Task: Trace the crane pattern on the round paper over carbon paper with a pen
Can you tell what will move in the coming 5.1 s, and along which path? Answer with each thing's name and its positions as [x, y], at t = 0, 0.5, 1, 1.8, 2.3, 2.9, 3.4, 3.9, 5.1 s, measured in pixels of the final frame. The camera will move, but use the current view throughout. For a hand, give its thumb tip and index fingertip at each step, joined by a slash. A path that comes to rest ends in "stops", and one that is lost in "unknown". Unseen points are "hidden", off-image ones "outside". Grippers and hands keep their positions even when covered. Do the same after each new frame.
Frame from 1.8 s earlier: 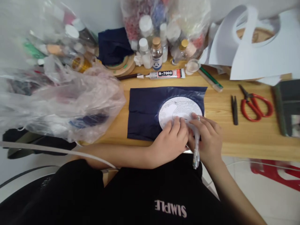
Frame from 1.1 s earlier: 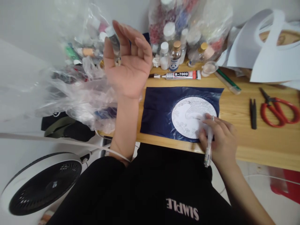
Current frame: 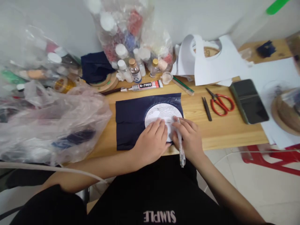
clear gel pen: [180, 144] [181, 145] [187, 141] [215, 125] [230, 134] [213, 135] [191, 115] [188, 114] [189, 112]
left hand: [170, 142]/[167, 127] [179, 151]/[171, 127] [180, 155]/[171, 127] [180, 150]/[170, 127] [180, 150]/[172, 127] [179, 150]/[173, 127] [180, 148]/[171, 127] [176, 144]/[171, 128] [181, 149]/[171, 127]
right hand: [173, 131]/[171, 125] [174, 131]/[171, 124] [178, 126]/[174, 120] [200, 106]/[204, 100] [245, 113]/[220, 101] [206, 102]/[187, 106] [172, 105]/[167, 106] [169, 109]/[164, 110] [170, 108]/[165, 109]

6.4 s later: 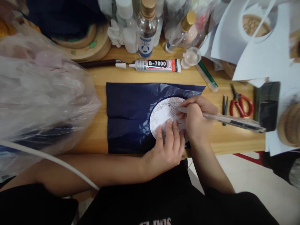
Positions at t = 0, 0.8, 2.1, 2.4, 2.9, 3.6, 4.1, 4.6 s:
clear gel pen: [219, 119] [220, 119] [259, 139] [226, 124] [216, 122] [216, 121] [218, 121] [219, 121]
left hand: [188, 153]/[182, 130] [188, 155]/[182, 130] [184, 164]/[183, 130] [185, 156]/[183, 130] stops
right hand: [189, 107]/[180, 107] [189, 106]/[181, 106] [246, 100]/[228, 101] [206, 97]/[190, 102] [189, 108]/[182, 108] [189, 107]/[182, 107] [190, 107]/[183, 107] [192, 108]/[185, 107]

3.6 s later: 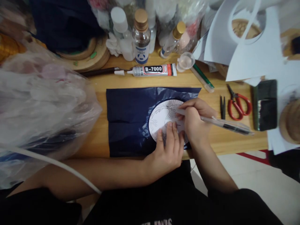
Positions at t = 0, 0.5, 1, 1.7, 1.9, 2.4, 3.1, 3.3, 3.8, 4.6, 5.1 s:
clear gel pen: [213, 121] [215, 121] [216, 121] [213, 121] [213, 121] [214, 121] [217, 122] [216, 122] [216, 121] [219, 122] [216, 121]
right hand: [186, 109]/[179, 109] [187, 109]/[180, 109] [189, 109]/[182, 109] [188, 109]/[180, 109] [188, 109]/[180, 109] [189, 108]/[182, 108] stops

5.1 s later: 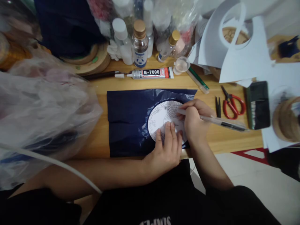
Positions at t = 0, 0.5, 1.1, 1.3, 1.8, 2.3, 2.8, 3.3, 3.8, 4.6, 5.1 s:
clear gel pen: [211, 120] [212, 120] [219, 123] [222, 123] [213, 121] [212, 120] [213, 120] [214, 119] [221, 120] [209, 122] [206, 121]
right hand: [188, 109]/[180, 109] [189, 108]/[181, 109] [194, 109]/[187, 108] [196, 109]/[189, 108] [189, 109]/[182, 110] [189, 109]/[181, 109] [190, 109]/[182, 108] [191, 108]/[183, 108] [195, 108]/[189, 108] [183, 111]/[177, 111] [182, 111]/[175, 111]

